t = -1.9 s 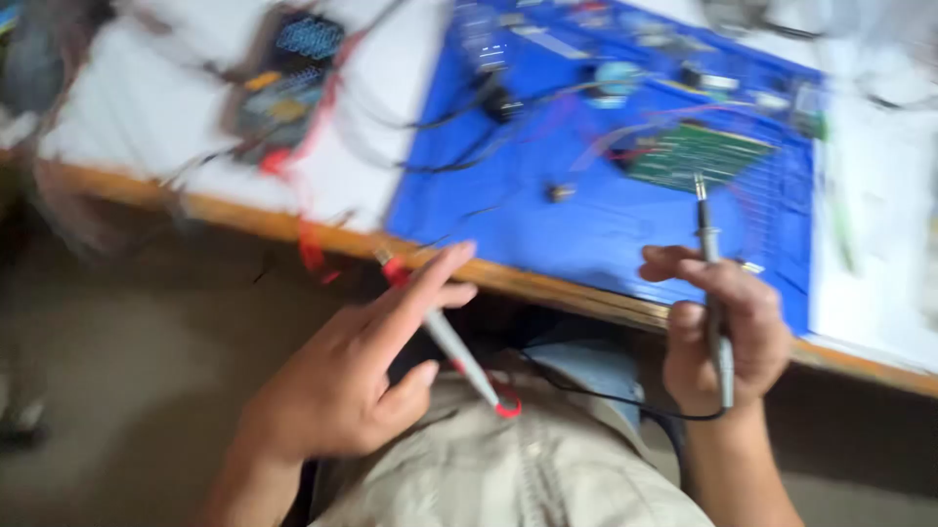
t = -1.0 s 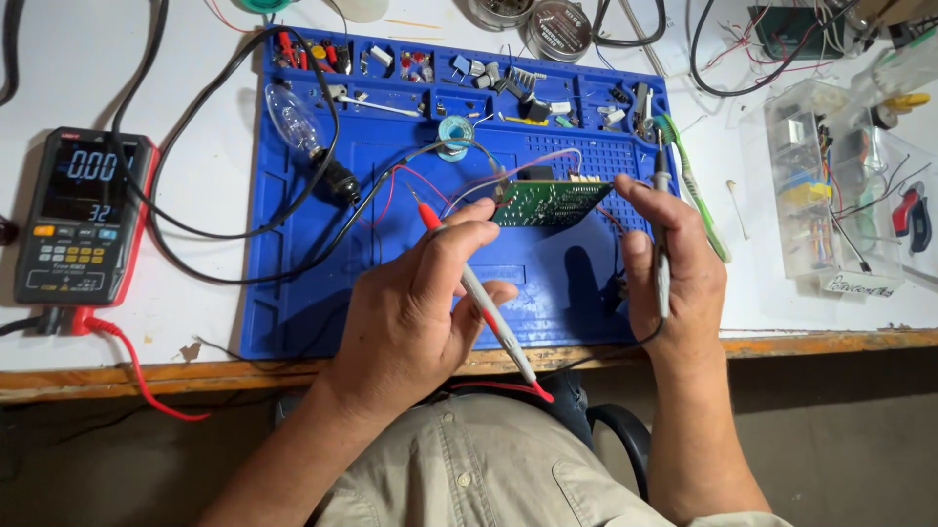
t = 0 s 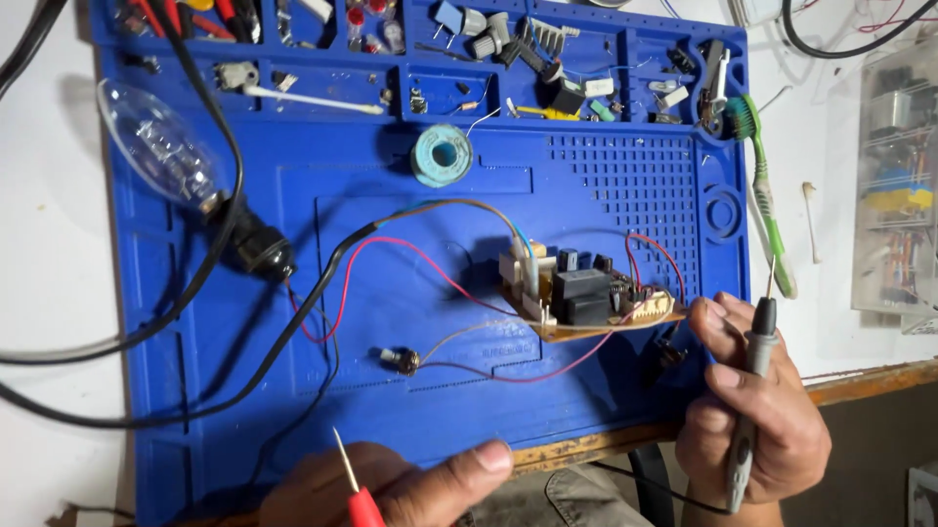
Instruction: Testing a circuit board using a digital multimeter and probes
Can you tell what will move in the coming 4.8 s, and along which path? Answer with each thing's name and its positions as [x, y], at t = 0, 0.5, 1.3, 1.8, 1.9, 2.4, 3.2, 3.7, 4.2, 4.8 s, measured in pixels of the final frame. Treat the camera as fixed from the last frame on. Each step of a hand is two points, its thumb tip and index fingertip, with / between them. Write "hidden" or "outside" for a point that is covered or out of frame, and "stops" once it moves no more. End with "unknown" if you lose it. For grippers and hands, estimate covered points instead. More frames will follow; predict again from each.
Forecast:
green circuit board: [589, 297] [581, 244] [608, 280] [598, 266] [598, 267] [586, 250] [587, 247] [587, 244] [596, 226] [600, 200]
red multimeter probe: [362, 505] outside [551, 371] [550, 343] [547, 339] [552, 324] [549, 299] [543, 291] [567, 264] [567, 213]
black multimeter probe: [752, 395] [758, 338] [874, 378] [792, 351] [788, 351] [767, 339] [773, 348] [770, 343] [736, 285] [677, 221]
left hand: [477, 497]/[487, 442] outside/[486, 379] [658, 383]/[673, 301] [644, 372]/[625, 307] [643, 365]/[626, 306] [640, 345]/[623, 303] [646, 341]/[599, 277] [635, 316]/[597, 275] [625, 295]/[597, 272] [617, 258]/[588, 213]
right hand: [716, 424]/[715, 379] [714, 334]/[717, 277] [866, 394]/[810, 254] [728, 339]/[722, 296] [715, 337]/[709, 295] [695, 326]/[696, 286] [711, 337]/[702, 295] [707, 327]/[700, 290] [682, 268]/[686, 244] [685, 249]/[684, 170]

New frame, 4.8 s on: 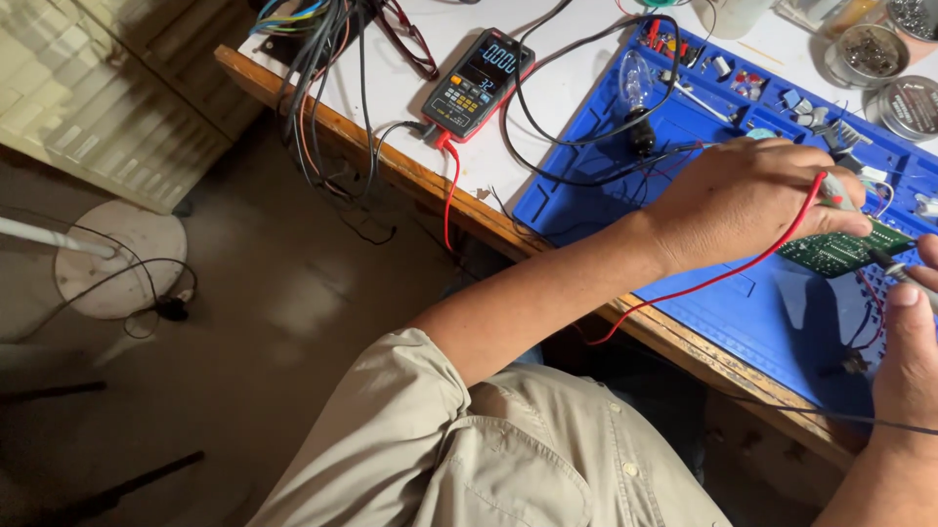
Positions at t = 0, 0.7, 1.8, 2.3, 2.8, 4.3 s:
green circuit board: [841, 244] [846, 244] [842, 251] [842, 247] [864, 251] [879, 255]
red multimeter probe: [835, 192] [818, 193] [828, 195] [822, 200] [830, 207] [811, 232]
black multimeter probe: [906, 278] outside outside outside outside outside
left hand: [859, 230]/[848, 201] [869, 228]/[850, 212] [867, 235]/[842, 216] [871, 236]/[858, 214] [892, 251]/[866, 220] [877, 273]/[857, 236]
right hand: [906, 291]/[928, 250] [908, 289]/[911, 277] [900, 287]/[915, 280] [900, 295]/[906, 285] outside outside/[937, 303]

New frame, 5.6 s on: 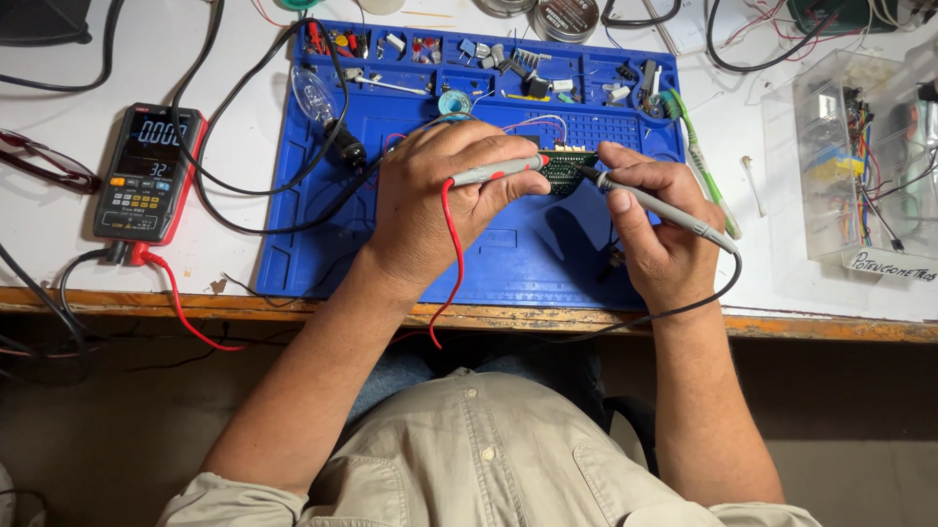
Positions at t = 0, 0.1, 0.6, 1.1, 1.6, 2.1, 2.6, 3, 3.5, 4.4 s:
red multimeter probe: [497, 170] [497, 170] [498, 167] [520, 158] [519, 151] [515, 150] [495, 163] [494, 158] [500, 155] [502, 154]
black multimeter probe: [661, 208] [661, 208] [660, 207] [646, 182] [621, 166] [646, 177] [660, 204] stops
left hand: [552, 186]/[529, 157] [552, 185]/[529, 156] [554, 182]/[529, 155] [555, 174]/[537, 150] [549, 172]/[532, 143] [546, 168]/[531, 152] [550, 174]/[526, 157] [550, 176]/[526, 151] [558, 171]/[533, 149] [557, 169]/[530, 150]
right hand: [618, 188]/[616, 178] [616, 188]/[616, 175] [615, 184]/[616, 174] [631, 174]/[627, 164] [627, 177]/[618, 139] [629, 170]/[624, 163] [611, 183]/[615, 173] [624, 183]/[621, 173] stops

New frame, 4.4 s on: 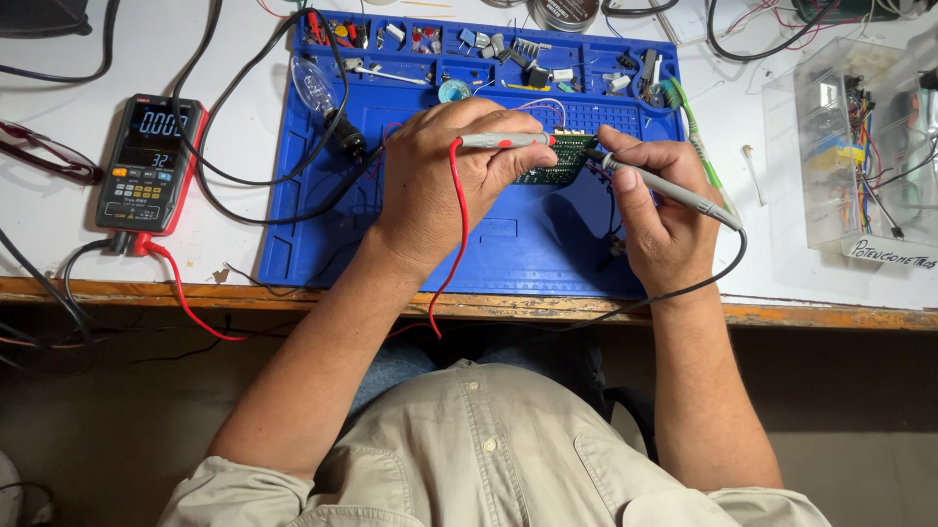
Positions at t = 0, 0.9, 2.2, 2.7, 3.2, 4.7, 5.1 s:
red multimeter probe: [504, 141] [508, 136] [516, 113] [521, 106] [519, 106] [516, 105] [502, 128]
black multimeter probe: [668, 189] [667, 185] [621, 154] [621, 153] [630, 155] [652, 160] [667, 182]
left hand: [558, 155]/[531, 136] [559, 146]/[537, 134] [552, 142]/[527, 124] [552, 136]/[532, 122] [552, 137]/[529, 132] [557, 130]/[531, 128] [555, 140]/[533, 128]
right hand: [623, 166]/[623, 159] [626, 163]/[624, 157] [625, 155]/[608, 125] [621, 154]/[609, 132] [624, 151]/[616, 139] [625, 146]/[628, 136] [619, 158]/[623, 158]

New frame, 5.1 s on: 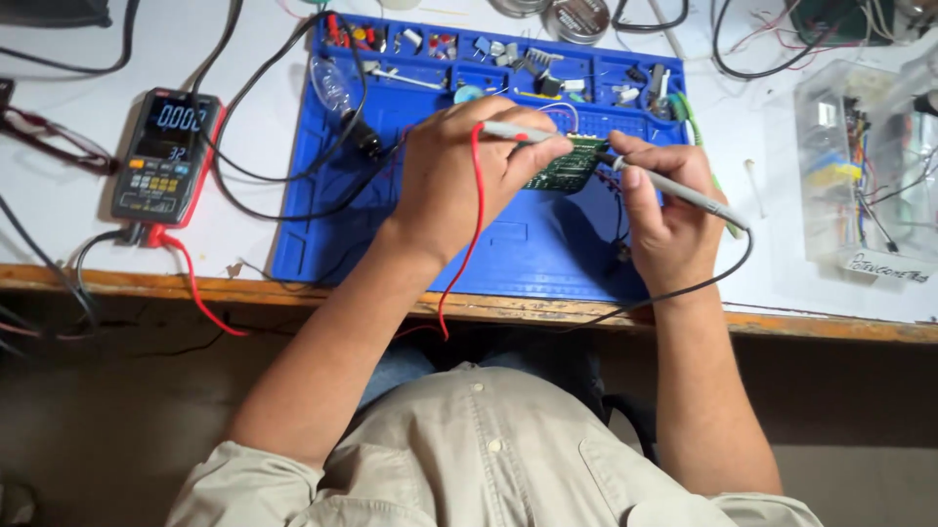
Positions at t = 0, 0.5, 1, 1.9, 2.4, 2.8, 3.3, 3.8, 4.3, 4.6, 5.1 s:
red multimeter probe: [519, 133] [519, 136] [518, 135] [519, 134] [527, 131] [546, 128] [556, 112] [539, 121] [537, 120] [553, 113] [553, 109]
black multimeter probe: [677, 190] [680, 193] [678, 192] [678, 192] [677, 189] [678, 190] [666, 174] [683, 189] [683, 188] [664, 173] [659, 168]
left hand: [570, 146]/[549, 134] [572, 145]/[550, 136] [571, 146]/[549, 137] [570, 144]/[549, 137] [576, 146]/[546, 140] [586, 142]/[563, 125] [589, 144]/[548, 127] [581, 142]/[556, 127] stops

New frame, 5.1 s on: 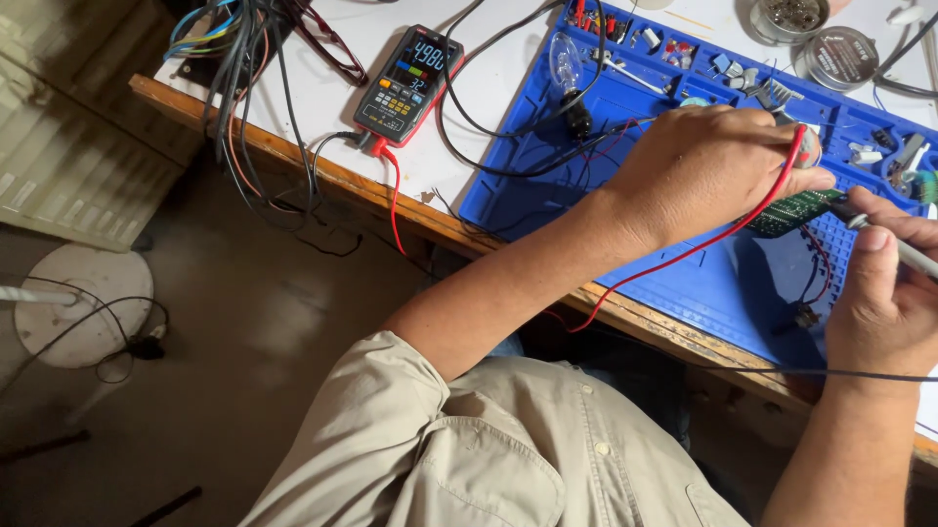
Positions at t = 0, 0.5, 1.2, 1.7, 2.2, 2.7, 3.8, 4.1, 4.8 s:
green circuit board: [791, 211] [790, 207] [795, 208] [797, 208] [799, 208] [795, 209] [815, 212] [821, 210] [799, 204]
red multimeter probe: [808, 146] [777, 157] [772, 163] [770, 166] [773, 164] [770, 165] [754, 172] [748, 177] [747, 167]
black multimeter probe: [897, 247] [923, 282] [928, 285] [928, 285] [929, 285] [927, 281] outside [937, 225] [875, 186]
left hand: [829, 185]/[780, 164] [825, 188]/[792, 173] [830, 192]/[800, 174] [830, 192]/[796, 178] [827, 192]/[794, 179] [819, 198]/[794, 174] [812, 189]/[800, 177] [814, 191]/[783, 183] [807, 180]/[798, 153]
right hand: [877, 228]/[875, 221] [872, 233]/[869, 238] [875, 238]/[873, 240] [875, 239]/[873, 240] [875, 237]/[870, 240] [877, 233]/[875, 240] outside [874, 212]/[889, 187] [804, 185]/[820, 169]

